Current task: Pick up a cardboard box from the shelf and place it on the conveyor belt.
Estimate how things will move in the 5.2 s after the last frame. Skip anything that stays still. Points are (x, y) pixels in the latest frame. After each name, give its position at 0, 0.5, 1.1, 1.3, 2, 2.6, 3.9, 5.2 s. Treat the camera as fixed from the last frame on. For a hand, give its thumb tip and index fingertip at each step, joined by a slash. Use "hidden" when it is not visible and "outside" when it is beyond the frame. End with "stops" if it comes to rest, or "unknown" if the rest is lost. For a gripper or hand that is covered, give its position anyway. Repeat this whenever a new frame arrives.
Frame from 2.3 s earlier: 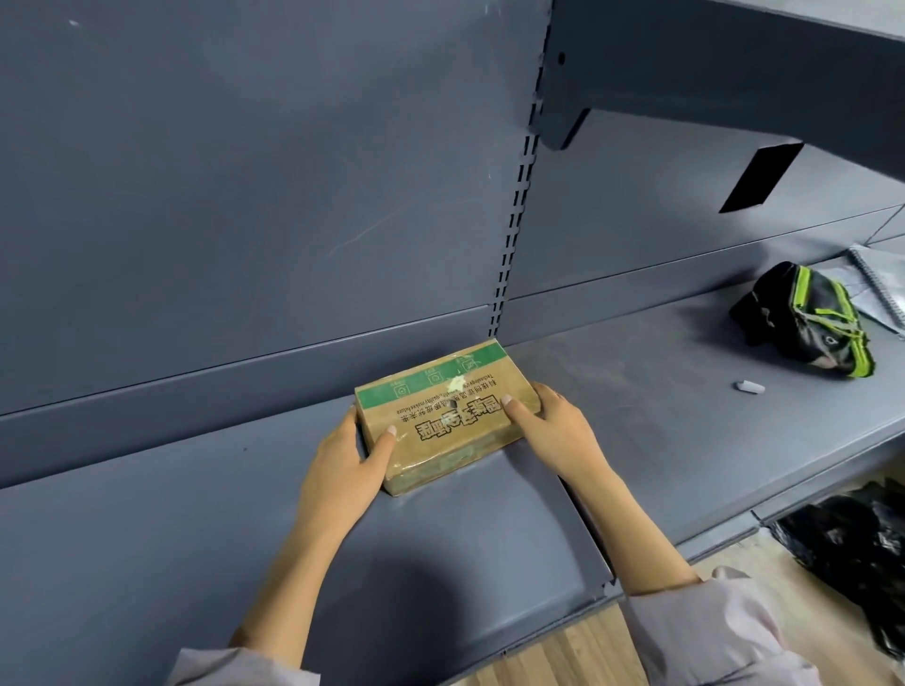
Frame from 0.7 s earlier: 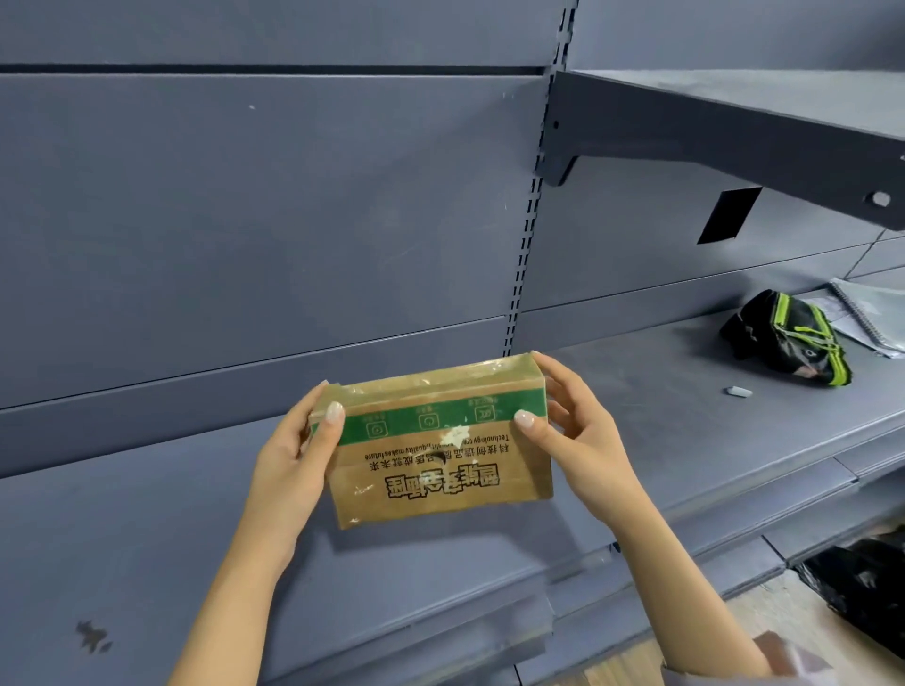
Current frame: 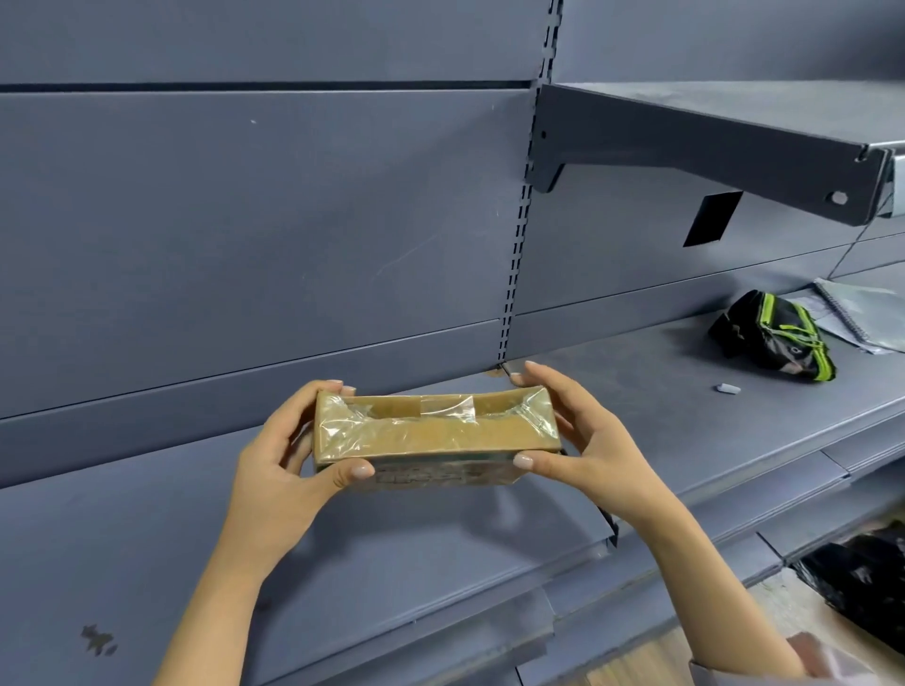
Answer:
small cardboard box with green stripe: (437, 434) (436, 412) (437, 399) (432, 392) (431, 399) (416, 421) (386, 495) hidden
left hand: (377, 470)/(348, 387) (314, 393)/(320, 369) (343, 394)/(359, 391) (342, 404)/(343, 378) (349, 441)/(315, 393) (310, 466)/(279, 417) (277, 589)/(218, 522) unknown
right hand: (513, 461)/(522, 371) (502, 458)/(519, 375) (507, 454)/(534, 376) (508, 462)/(543, 360) (517, 424)/(527, 369) (518, 447)/(531, 376) (511, 510)/(520, 435) unknown

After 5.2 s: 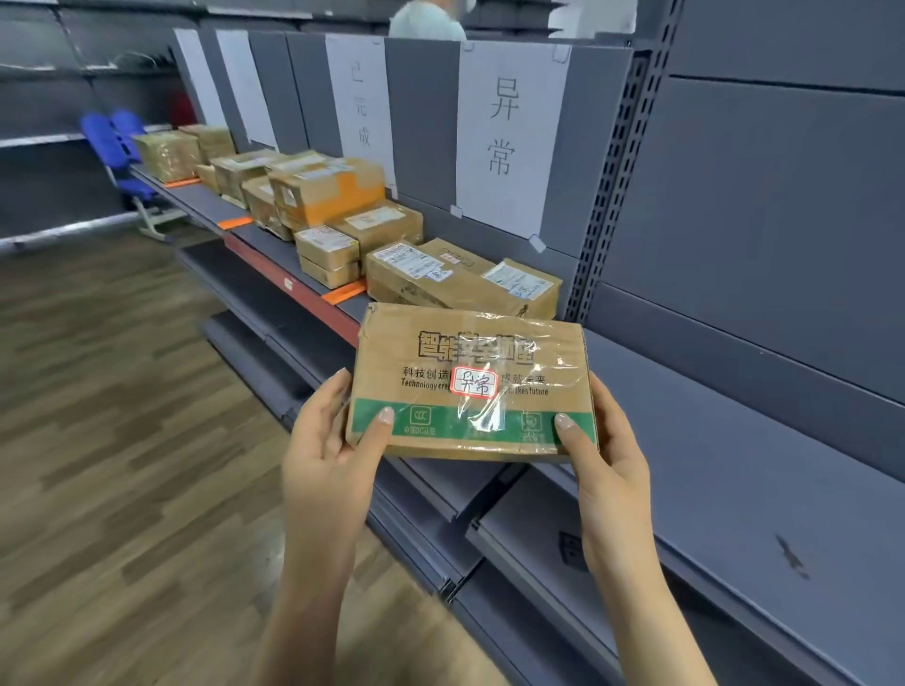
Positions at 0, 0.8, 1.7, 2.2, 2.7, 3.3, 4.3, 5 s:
small cardboard box with green stripe: (471, 380) (391, 299) (377, 221) (384, 196) (419, 195) (445, 213) (445, 235) (441, 232)
left hand: (385, 418)/(351, 369) (327, 323)/(316, 289) (334, 234)/(330, 202) (352, 204)/(350, 175) (385, 200)/(390, 176) (410, 214)/(417, 197) (413, 237)/(418, 220) (412, 221)/(416, 208)
right hand: (558, 422)/(578, 373) (455, 329)/(474, 292) (415, 249)/(439, 225) (409, 225)/(432, 202) (439, 220)/(466, 205) (465, 235)/(491, 223) (463, 251)/(476, 247) (430, 232)/(471, 230)

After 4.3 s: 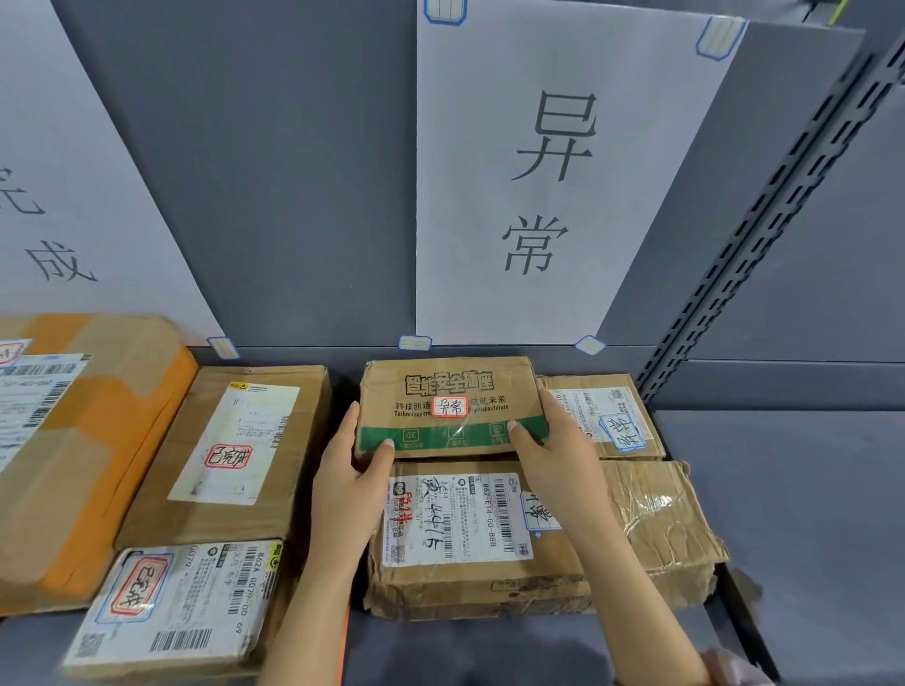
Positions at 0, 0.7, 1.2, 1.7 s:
left hand: (388, 442)/(356, 395) (408, 434)/(363, 386) (437, 464)/(384, 401) (434, 461)/(386, 401)
right hand: (516, 425)/(519, 399) (495, 451)/(525, 388) (489, 485)/(515, 411) (490, 479)/(517, 407)

